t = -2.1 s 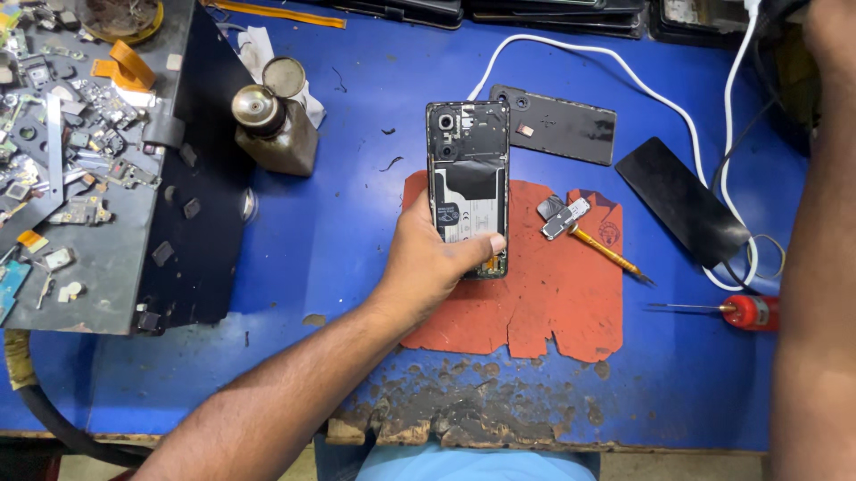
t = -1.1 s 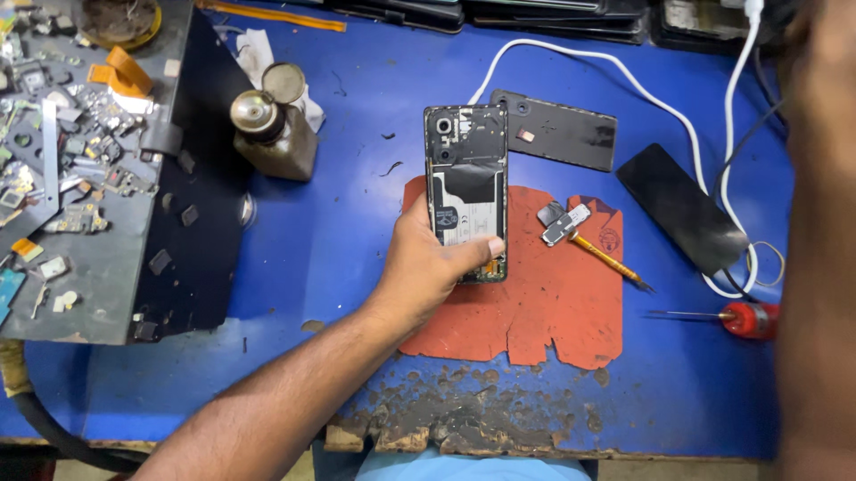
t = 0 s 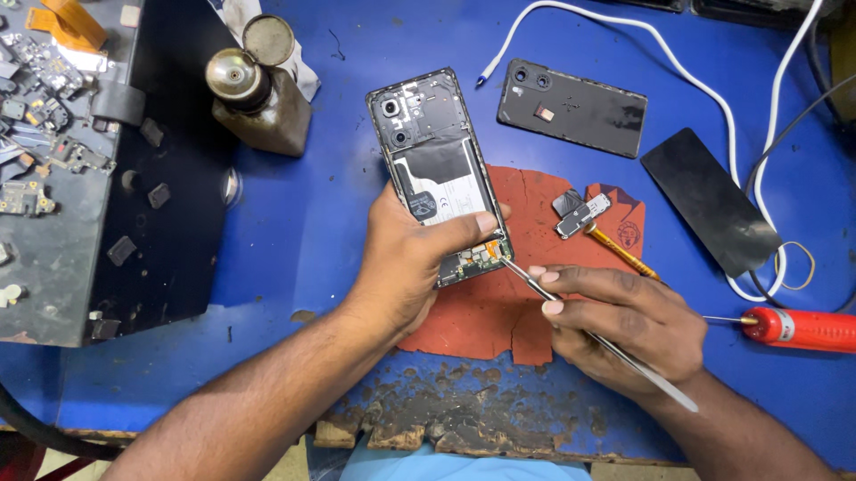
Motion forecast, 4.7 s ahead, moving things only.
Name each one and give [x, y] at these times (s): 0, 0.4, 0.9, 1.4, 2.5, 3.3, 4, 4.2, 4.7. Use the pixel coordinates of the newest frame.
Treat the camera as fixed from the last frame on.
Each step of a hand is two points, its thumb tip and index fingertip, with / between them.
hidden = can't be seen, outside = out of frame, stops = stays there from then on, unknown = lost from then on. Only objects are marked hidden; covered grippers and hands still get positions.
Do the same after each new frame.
long metal tweezers: [599, 335] [594, 337] [576, 339] [593, 333] [553, 347] [557, 352] [562, 345] [556, 349] [548, 349]
right hand: [553, 298]/[560, 303] [546, 299]/[553, 303] [539, 309]/[541, 305] [554, 301]/[558, 303] [517, 331]/[534, 319] [518, 324]/[531, 317] [518, 322]/[526, 310] [512, 324]/[526, 313] [508, 333]/[520, 317]

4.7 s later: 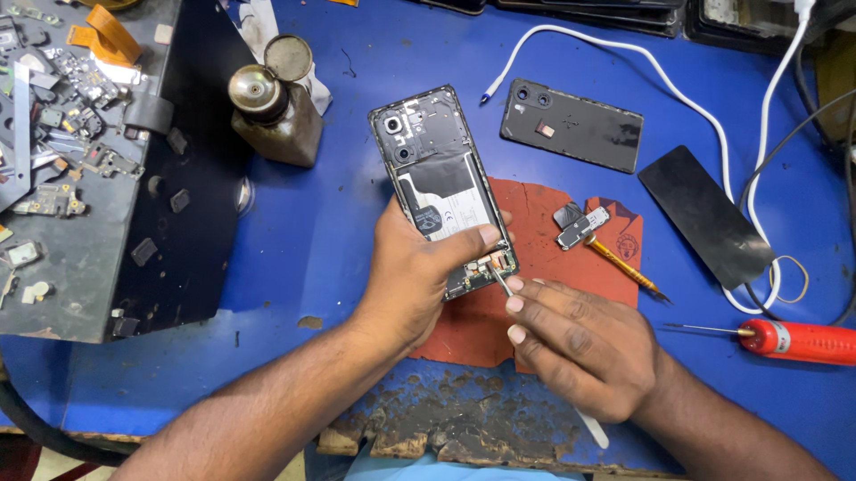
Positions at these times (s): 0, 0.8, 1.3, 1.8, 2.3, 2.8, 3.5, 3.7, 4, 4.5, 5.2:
long metal tweezers: [550, 357] [614, 334] [540, 352] [553, 343] [570, 333] [582, 328] [646, 293] [648, 297] [646, 292] [635, 317] [641, 310]
left hand: [487, 232]/[474, 190] [483, 234]/[468, 185] [488, 241]/[474, 200] [482, 238]/[469, 194] [485, 246]/[479, 200] [499, 250]/[492, 205] [489, 241]/[473, 193] [491, 242]/[472, 193] [491, 244]/[472, 193] [498, 251]/[476, 202] [494, 249]/[476, 199]
right hand: [510, 341]/[523, 325] [557, 307]/[578, 298] [524, 324]/[503, 283] [533, 307]/[512, 269] [519, 291]/[527, 268] [522, 297]/[538, 269] [578, 288]/[580, 280] [569, 291]/[581, 280] [572, 294]/[580, 289] [546, 308]/[560, 294] [545, 299]/[570, 281]

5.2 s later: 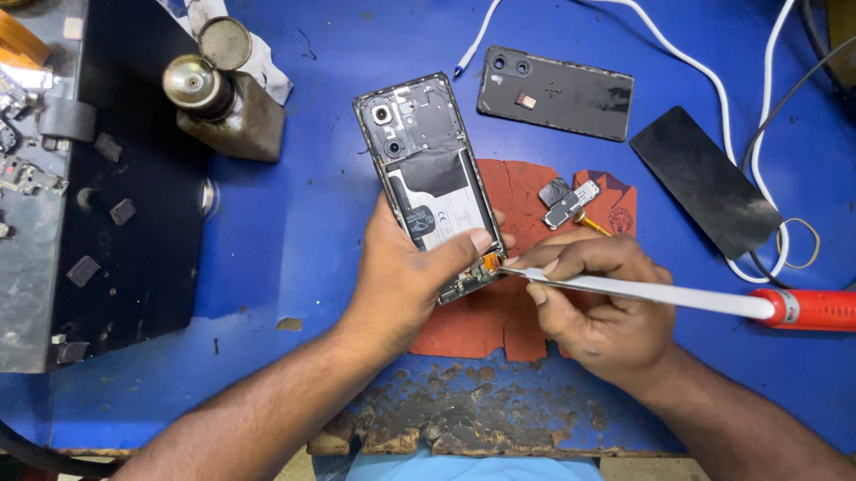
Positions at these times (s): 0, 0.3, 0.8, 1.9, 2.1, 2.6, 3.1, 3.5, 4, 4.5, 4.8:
long metal tweezers: [637, 290] [638, 281] [643, 297] [638, 310] [645, 320] [644, 323] [642, 322] [646, 326] [642, 323] [639, 321] [636, 320]
left hand: [478, 235]/[457, 183] [477, 237]/[460, 186] [475, 244]/[463, 193] [467, 251]/[466, 199] [463, 252]/[461, 198] [463, 250]/[462, 198] [464, 250]/[463, 201] [464, 250]/[463, 201] [466, 249]/[467, 202] [462, 248]/[459, 198] [462, 248]/[459, 197]
right hand: [537, 283]/[560, 264] [541, 283]/[566, 264] [541, 290]/[568, 270] [535, 304]/[557, 289] [539, 307]/[563, 290] stops

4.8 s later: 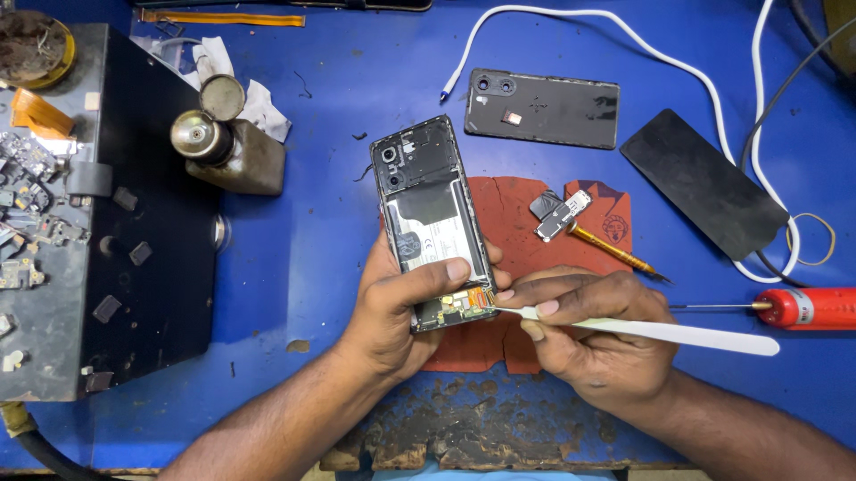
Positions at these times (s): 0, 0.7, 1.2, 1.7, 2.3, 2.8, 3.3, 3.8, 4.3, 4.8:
long metal tweezers: [635, 327] [636, 331] [634, 331] [625, 318] [628, 293] [638, 280] [616, 346] [602, 364] [570, 391] [567, 392]
left hand: [457, 265]/[455, 215] [457, 265]/[455, 215] [458, 266]/[454, 214] [458, 264]/[455, 216] [467, 259]/[458, 210] [476, 260]/[459, 209] [474, 257]/[466, 206] stops
right hand: [536, 322]/[559, 305] [533, 323]/[553, 305] [533, 326]/[554, 307] [531, 316]/[554, 296] [546, 295]/[568, 279] [561, 285]/[578, 268] [528, 321]/[544, 306] [514, 319]/[531, 308] [500, 336]/[513, 332] [501, 336]/[508, 328]

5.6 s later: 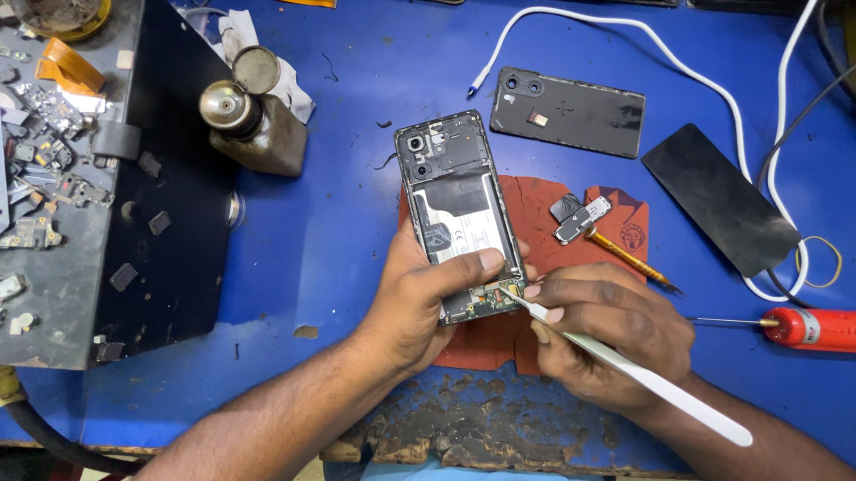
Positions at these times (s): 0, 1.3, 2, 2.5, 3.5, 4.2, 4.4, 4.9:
opened smartphone with exposed battery: [460, 218] [468, 225] [463, 220] [463, 220] [448, 203] stops
long metal tweezers: [623, 365] [622, 388] [630, 374] [625, 367] [672, 300] [668, 293] [660, 300] [655, 309]
left hand: [490, 258]/[487, 204] [491, 265]/[497, 218] [493, 263]/[496, 212] [494, 264]/[495, 212] [493, 267]/[485, 209] [492, 271]/[480, 203] [497, 274]/[484, 202] [497, 276]/[482, 203]
right hand: [534, 311]/[567, 305] [529, 323]/[557, 322] [534, 313]/[559, 312] [525, 315]/[553, 306] [592, 289]/[616, 268] [585, 291]/[597, 278] [579, 297]/[585, 283] [577, 301]/[580, 285]

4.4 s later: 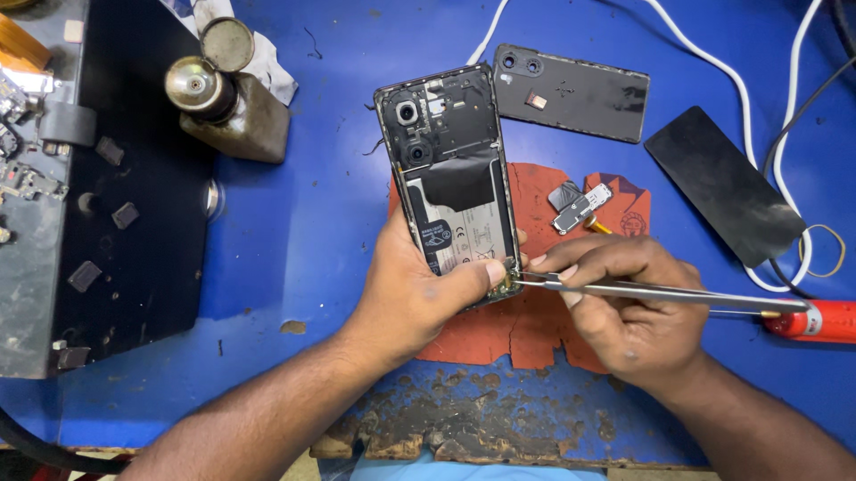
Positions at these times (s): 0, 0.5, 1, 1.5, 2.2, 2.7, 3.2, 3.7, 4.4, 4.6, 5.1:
opened smartphone with exposed battery: [448, 191] [448, 192] [457, 196] [453, 194] [456, 198] [437, 179] [436, 178] [446, 207] [480, 340] [483, 308] [479, 317]
long metal tweezers: [661, 293] [655, 302] [646, 261] [637, 325] [633, 247] [667, 248] [674, 211] [610, 215] [598, 253] [693, 198] [667, 215]
left hand: [492, 265]/[478, 190] [491, 268]/[477, 191] [493, 272]/[482, 209] [491, 268]/[480, 207] [490, 268]/[483, 199] [477, 243]/[477, 176] [444, 215]/[479, 158] [522, 310]/[514, 201] [513, 310]/[551, 263] [494, 248]/[532, 252] [484, 239]/[526, 269]
right hand: [576, 289]/[583, 274] [575, 292]/[578, 277] [569, 281]/[576, 267] [555, 293]/[569, 286] [570, 269]/[581, 257] [594, 268]/[604, 253] [628, 238]/[614, 245] [565, 241]/[585, 234] [555, 262]/[582, 266] [684, 199]/[634, 246] [634, 250]/[643, 226]

